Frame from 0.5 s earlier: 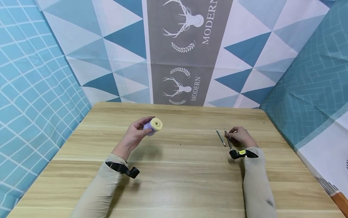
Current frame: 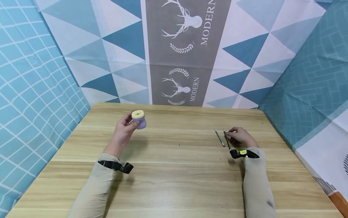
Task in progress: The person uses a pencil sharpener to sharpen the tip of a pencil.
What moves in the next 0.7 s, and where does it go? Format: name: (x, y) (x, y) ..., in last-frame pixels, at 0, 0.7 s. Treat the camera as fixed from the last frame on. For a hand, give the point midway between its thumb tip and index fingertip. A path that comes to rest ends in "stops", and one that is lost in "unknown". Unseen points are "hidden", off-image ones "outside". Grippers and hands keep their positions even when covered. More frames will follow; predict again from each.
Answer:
purple and yellow pencil sharpener: (139, 119) (137, 128)
left hand: (135, 117) (132, 129)

